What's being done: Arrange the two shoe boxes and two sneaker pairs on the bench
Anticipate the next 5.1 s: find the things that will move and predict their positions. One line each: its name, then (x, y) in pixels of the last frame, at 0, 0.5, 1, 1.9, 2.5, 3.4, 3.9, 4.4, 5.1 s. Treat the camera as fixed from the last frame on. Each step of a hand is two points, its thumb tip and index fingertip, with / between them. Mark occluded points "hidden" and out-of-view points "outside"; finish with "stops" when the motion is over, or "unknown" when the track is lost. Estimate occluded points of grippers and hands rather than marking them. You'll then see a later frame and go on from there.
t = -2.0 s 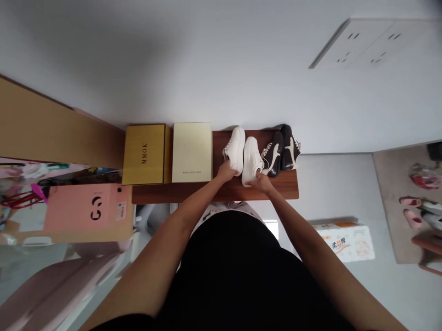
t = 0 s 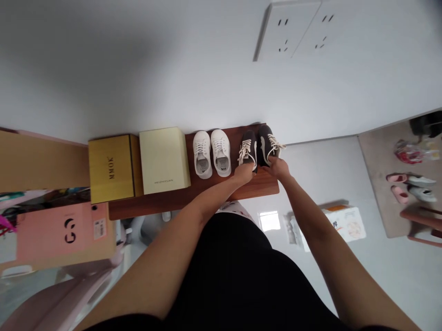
gold shoe box: (115, 167) (115, 167) (115, 167) (115, 167) (99, 174) (122, 171) (120, 169) stops
cream shoe box: (164, 161) (164, 161) (164, 161) (164, 161) (162, 166) (174, 161) (174, 161) (165, 162) (165, 162)
right hand: (263, 168)/(267, 165) (261, 167)/(263, 163) (261, 164)/(262, 160) (190, 203)/(192, 200) (167, 186)/(179, 182) (168, 199)/(164, 196) (168, 201)/(164, 198) (206, 186)/(210, 179) (231, 170)/(232, 177)

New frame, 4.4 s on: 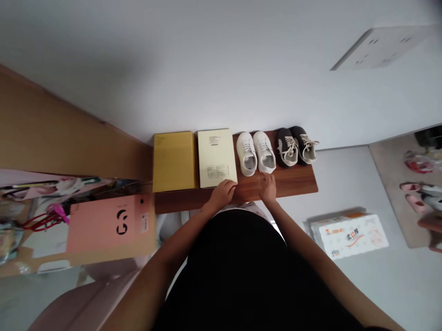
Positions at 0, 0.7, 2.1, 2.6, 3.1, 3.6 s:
white sneaker: (264, 152) (271, 156) (269, 160) stops
left hand: (234, 189)/(239, 185) (249, 164)/(251, 167) unknown
right hand: (259, 178)/(259, 173) (279, 165)/(278, 172) (318, 144)/(312, 149) (312, 153)/(310, 154) (303, 173)/(303, 172) (217, 188)/(218, 186)

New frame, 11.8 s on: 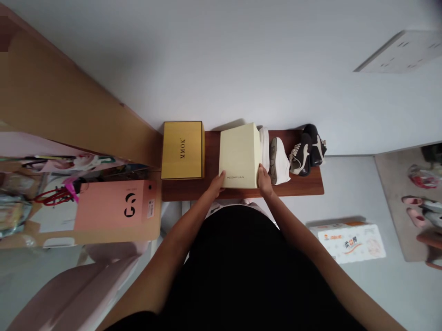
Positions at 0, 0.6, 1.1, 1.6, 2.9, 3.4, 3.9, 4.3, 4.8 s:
cream shoe box: (240, 156) (229, 157) (226, 150) stops
white sneaker: (279, 161) (279, 161) (279, 161) (279, 161) (282, 154) (276, 148) stops
left hand: (223, 171)/(226, 174) (219, 173)/(216, 171) unknown
right hand: (261, 168)/(261, 165) (239, 166)/(238, 165) (238, 161)/(240, 162) (253, 167)/(255, 164) (280, 177)/(284, 174) (275, 170)/(274, 166) (272, 168)/(269, 166) (295, 161)/(294, 156) (310, 164)/(315, 162)

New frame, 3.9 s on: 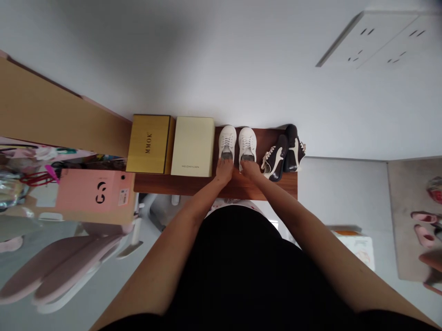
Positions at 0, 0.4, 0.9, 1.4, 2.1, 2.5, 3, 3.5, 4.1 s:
gold shoe box: (150, 144) (150, 144) (150, 144) (150, 144) (150, 144) (150, 144) (150, 144) (138, 147) (156, 151)
cream shoe box: (193, 146) (193, 146) (193, 146) (193, 146) (193, 146) (193, 146) (193, 146) (190, 152) (197, 155)
black sneaker with cream laces: (276, 158) (276, 158) (274, 156) (271, 147) stops
left hand: (236, 165)/(234, 163) (243, 168)/(244, 162) (275, 182)/(271, 173) (275, 170)/(276, 165) (282, 166)/(283, 164) (241, 176)/(240, 179) (170, 190)/(170, 191) (125, 166)/(127, 164) (156, 187)/(165, 185)
right hand: (242, 171)/(241, 168) (265, 166)/(266, 161) (286, 170)/(292, 168) (286, 172)/(288, 169) (287, 167)/(288, 163) (254, 183)/(253, 180) (203, 188)/(205, 187) (195, 170)/(205, 169) (185, 188)/(184, 186)

